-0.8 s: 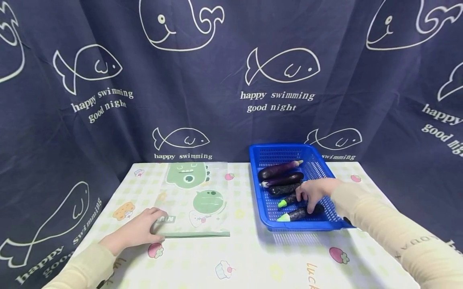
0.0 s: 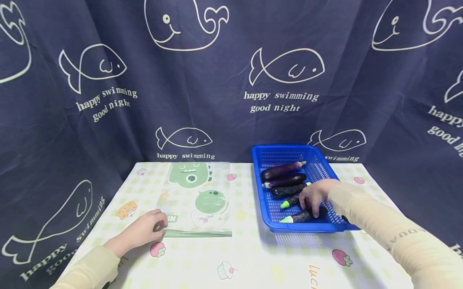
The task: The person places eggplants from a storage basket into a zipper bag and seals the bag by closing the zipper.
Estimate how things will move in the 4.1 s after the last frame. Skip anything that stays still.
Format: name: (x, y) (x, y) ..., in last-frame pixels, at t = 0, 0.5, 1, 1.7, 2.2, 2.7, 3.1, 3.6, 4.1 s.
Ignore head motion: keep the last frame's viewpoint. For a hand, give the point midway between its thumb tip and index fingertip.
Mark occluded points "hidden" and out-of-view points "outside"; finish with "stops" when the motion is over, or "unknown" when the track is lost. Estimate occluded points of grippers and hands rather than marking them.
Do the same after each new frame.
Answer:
dark eggplant with green stem: (305, 215) (303, 216) (303, 213) (302, 203) (298, 192) (285, 181) (275, 182) (260, 188) (241, 198)
left hand: (168, 231) (169, 229) (170, 227) (172, 224) (173, 221) (172, 219) stops
right hand: (315, 214) (315, 215) (314, 213) (311, 204) (307, 193) (294, 182) (281, 184) (264, 188) (246, 198)

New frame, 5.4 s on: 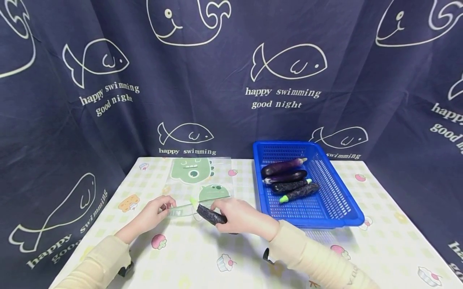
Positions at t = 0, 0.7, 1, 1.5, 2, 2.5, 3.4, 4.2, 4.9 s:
dark eggplant with green stem: (213, 217) (211, 223) (209, 225) (206, 224) (204, 222) (203, 221) (205, 221) (203, 221) (198, 216)
right hand: (219, 219) (217, 225) (214, 226) (212, 227) (210, 226) (207, 225) (219, 236) (213, 236) (206, 232)

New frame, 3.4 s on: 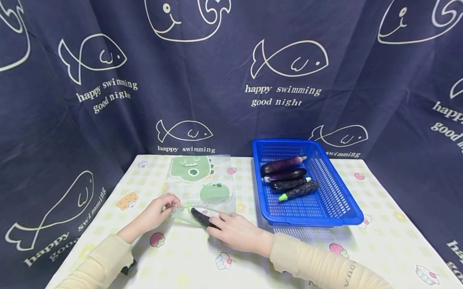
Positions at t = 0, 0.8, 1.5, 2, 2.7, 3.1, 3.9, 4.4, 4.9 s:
dark eggplant with green stem: (204, 220) (201, 219) (197, 215) (194, 210) (193, 207) stops
right hand: (218, 235) (212, 235) (205, 230) (201, 224) (200, 223) (206, 224) (200, 220) (204, 224) (216, 212)

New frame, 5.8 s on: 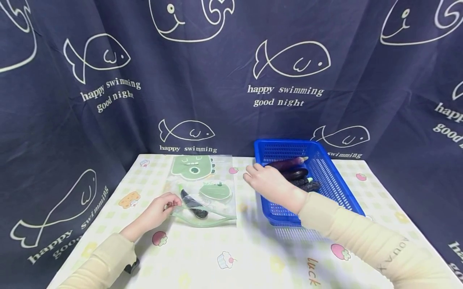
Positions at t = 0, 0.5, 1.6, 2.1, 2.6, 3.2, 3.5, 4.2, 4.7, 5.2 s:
dark eggplant with green stem: (307, 189) (307, 189) (307, 189) (300, 192) (301, 192) (301, 191) (301, 191) (295, 185) (295, 182) (291, 175)
right hand: (256, 177) (272, 176) (299, 181) (303, 189) (307, 193) (309, 192) (308, 192) (301, 188) (302, 185) (299, 179)

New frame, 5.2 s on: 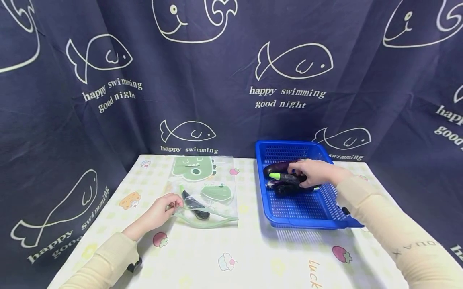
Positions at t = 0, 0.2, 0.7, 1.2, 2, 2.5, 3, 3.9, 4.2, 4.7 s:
dark eggplant with green stem: (294, 179) (292, 177) (286, 172) (276, 171) (262, 177) (252, 185) (239, 196) (225, 213) (222, 215) (216, 225)
right hand: (300, 181) (298, 179) (293, 173) (282, 172) (266, 178) (254, 186) (242, 197) (228, 214) (225, 217) (219, 227)

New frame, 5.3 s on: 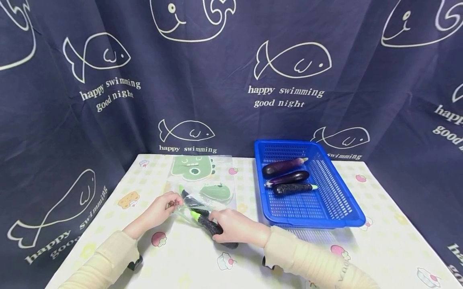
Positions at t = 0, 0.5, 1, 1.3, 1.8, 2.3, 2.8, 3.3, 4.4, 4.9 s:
dark eggplant with green stem: (213, 229) (210, 227) (208, 223) (207, 222) (206, 222) (205, 225) (204, 227) (206, 225) (207, 216) (206, 217)
right hand: (215, 230) (211, 228) (212, 227) (211, 226) (211, 226) (208, 234) (213, 243) (214, 239) (211, 225) (214, 230)

